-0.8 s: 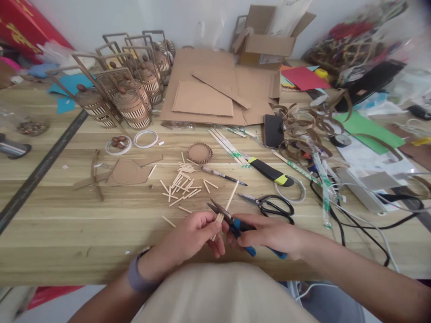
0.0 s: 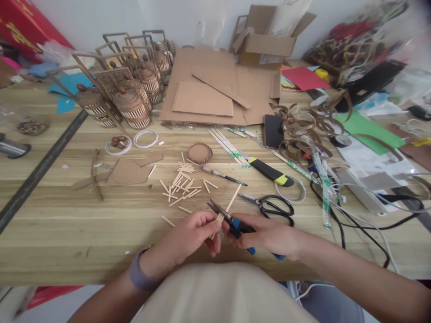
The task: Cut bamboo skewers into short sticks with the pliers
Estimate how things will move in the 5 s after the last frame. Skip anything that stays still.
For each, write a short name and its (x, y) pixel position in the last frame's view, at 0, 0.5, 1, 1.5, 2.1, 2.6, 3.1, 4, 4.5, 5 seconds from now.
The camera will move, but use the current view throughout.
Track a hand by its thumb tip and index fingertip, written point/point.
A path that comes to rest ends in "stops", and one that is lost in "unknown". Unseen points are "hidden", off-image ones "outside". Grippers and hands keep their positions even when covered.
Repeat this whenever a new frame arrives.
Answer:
blue-handled pliers: (236, 225) (234, 223) (233, 207) (225, 202) (218, 200) (230, 207) (216, 213) (215, 212) (216, 212) (249, 221)
bunch of bamboo sticks: (218, 223) (216, 221) (211, 217) (211, 211) (208, 209) (204, 211) (205, 219) hidden hidden (207, 213)
left hand: (231, 217)/(226, 235) (226, 214)/(223, 232) (212, 216)/(211, 231) (207, 215)/(212, 225) (204, 212)/(206, 222) (216, 207)/(212, 218) (214, 221)/(218, 217) (216, 214)/(221, 206) (215, 215)/(218, 209) (217, 211)/(215, 215)
right hand: (239, 246)/(229, 235) (231, 239)/(227, 233) (230, 210)/(224, 202) (219, 204)/(221, 199) (216, 203)/(219, 199) (216, 219)/(217, 210) (211, 226)/(205, 193) (209, 223)/(204, 196) (210, 220)/(206, 195) (238, 230)/(235, 228)

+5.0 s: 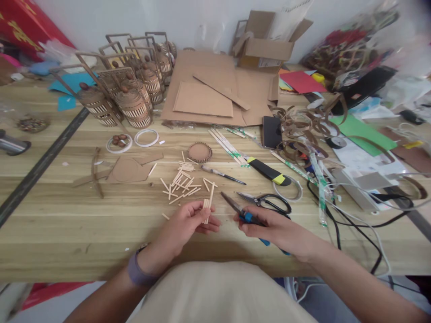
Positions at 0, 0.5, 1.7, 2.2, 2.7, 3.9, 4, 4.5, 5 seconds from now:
blue-handled pliers: (248, 218) (236, 223) (234, 223) (234, 223) (246, 200) (230, 211) (233, 212) (222, 207) (226, 203)
bunch of bamboo sticks: (207, 210) (215, 221) (215, 220) (216, 219) (210, 213) (211, 220) (206, 212) (210, 217) (209, 213)
left hand: (216, 207)/(214, 212) (227, 217)/(225, 229) (227, 217)/(224, 232) (226, 215)/(223, 234) (212, 213)/(210, 227) (212, 219)/(206, 232) (210, 214)/(204, 227) (220, 210)/(217, 214) (222, 207)/(219, 218)
right hand: (237, 226)/(234, 225) (233, 238)/(227, 234) (232, 238)/(225, 233) (231, 239)/(226, 233) (237, 204)/(235, 198) (219, 217)/(224, 217) (221, 220)/(227, 221) (215, 212)/(213, 205) (215, 212)/(215, 201)

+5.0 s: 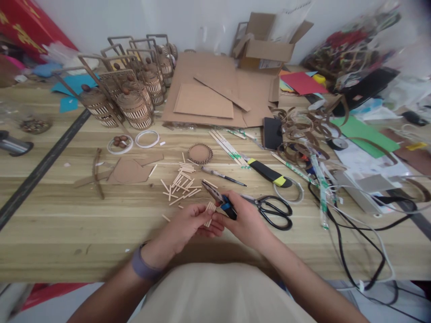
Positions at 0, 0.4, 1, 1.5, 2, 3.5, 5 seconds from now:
blue-handled pliers: (226, 205) (232, 199) (245, 159) (234, 149) (236, 152) (262, 177) (244, 189)
bunch of bamboo sticks: (209, 214) (203, 208) (195, 187) (195, 191) hidden hidden hidden
long bamboo skewer: hidden hidden hidden hidden hidden (255, 159) (234, 190)
long bamboo skewer: hidden hidden hidden hidden hidden (257, 159) (237, 190)
clear and green plastic wrapper: hidden hidden hidden hidden (228, 151) (251, 183) (232, 209)
left hand: (222, 209)/(219, 220) (213, 199)/(210, 213) (198, 188)/(198, 198) (190, 188)/(194, 185) (192, 186)/(198, 183) (205, 216)/(215, 212) (220, 202)/(220, 215)
right hand: (215, 214)/(215, 203) (222, 205)/(222, 197) (243, 162)/(245, 160) (234, 153)/(235, 151) (235, 155)/(234, 155) (248, 177)/(248, 177) (231, 185)/(235, 194)

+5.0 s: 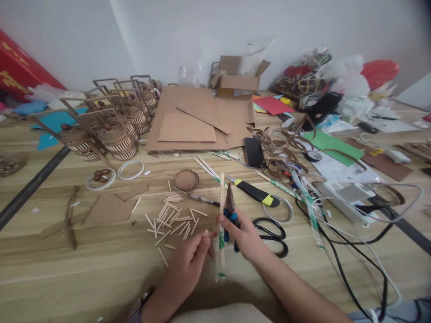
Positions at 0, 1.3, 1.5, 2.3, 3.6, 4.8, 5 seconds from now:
blue-handled pliers: (231, 217) (284, 200) (220, 251) (230, 217) (226, 239) (231, 259) (230, 258)
long bamboo skewer: (222, 220) (202, 243) (203, 243) (222, 200) (200, 207) (224, 228) (224, 227)
long bamboo skewer: (224, 220) (203, 245) (204, 244) (208, 214) stops
left hand: (208, 235)/(210, 251) (183, 209)/(185, 218) (190, 213)/(192, 223) (206, 229)/(205, 240) (206, 232)/(208, 241) (220, 260)/(221, 273) (221, 260)/(220, 277)
right hand: (217, 215)/(223, 224) (276, 205)/(280, 208) (217, 260)/(221, 261) (215, 218)/(220, 221) (214, 249)/(212, 239) (226, 281)/(220, 275) (227, 281)/(221, 276)

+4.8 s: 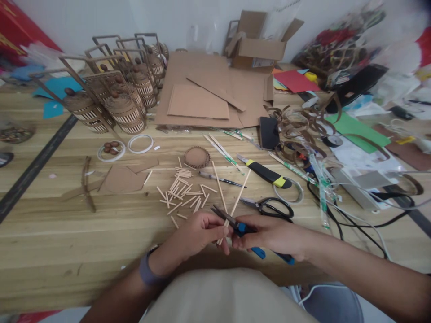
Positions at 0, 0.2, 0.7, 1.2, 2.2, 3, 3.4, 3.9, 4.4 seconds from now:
long bamboo skewer: (236, 203) (237, 202) (238, 201) (245, 196) (247, 197) (250, 198) (248, 198) (244, 203) (244, 203)
left hand: (232, 230)/(232, 241) (234, 230)/(231, 244) (227, 226)/(225, 242) (229, 222)/(223, 224) (232, 223)/(225, 223) (228, 224)/(228, 224) (233, 220)/(230, 228) (237, 223)/(236, 237) (236, 224)/(236, 241)
right hand: (238, 247)/(231, 242) (238, 248)/(231, 243) (237, 241)/(233, 240) (238, 234)/(240, 233) (239, 234)/(240, 232) (240, 235)/(242, 233) (236, 236)/(233, 235) (238, 246)/(234, 242) (242, 248)/(233, 245)

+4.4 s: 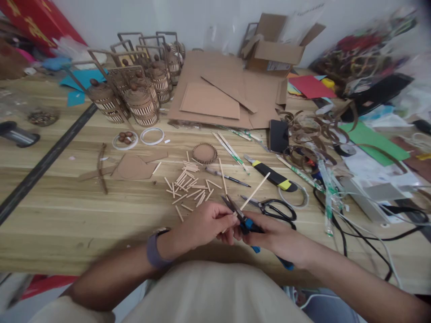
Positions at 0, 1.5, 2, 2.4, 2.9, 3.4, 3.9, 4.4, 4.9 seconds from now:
blue-handled pliers: (247, 225) (245, 222) (263, 215) (238, 206) (233, 206) (250, 210) (239, 208) (243, 204) (232, 205)
long bamboo skewer: (249, 199) (244, 198) (227, 182) (254, 191) (253, 195) (249, 195) (245, 196) (225, 187) (224, 182)
left hand: (238, 218)/(237, 234) (233, 214)/(227, 231) (216, 202)/(214, 215) (216, 209)/(215, 222) (214, 209)/(211, 216) (224, 209)/(217, 225) (236, 206)/(231, 220) (227, 197)/(224, 210) (229, 198)/(230, 205)
right hand: (242, 241)/(233, 237) (237, 235)/(237, 233) (249, 218)/(248, 219) (230, 203)/(231, 200) (228, 204)/(231, 206) (232, 212)/(238, 216) (231, 209)/(219, 196) (227, 205)/(224, 184) (221, 211)/(221, 185)

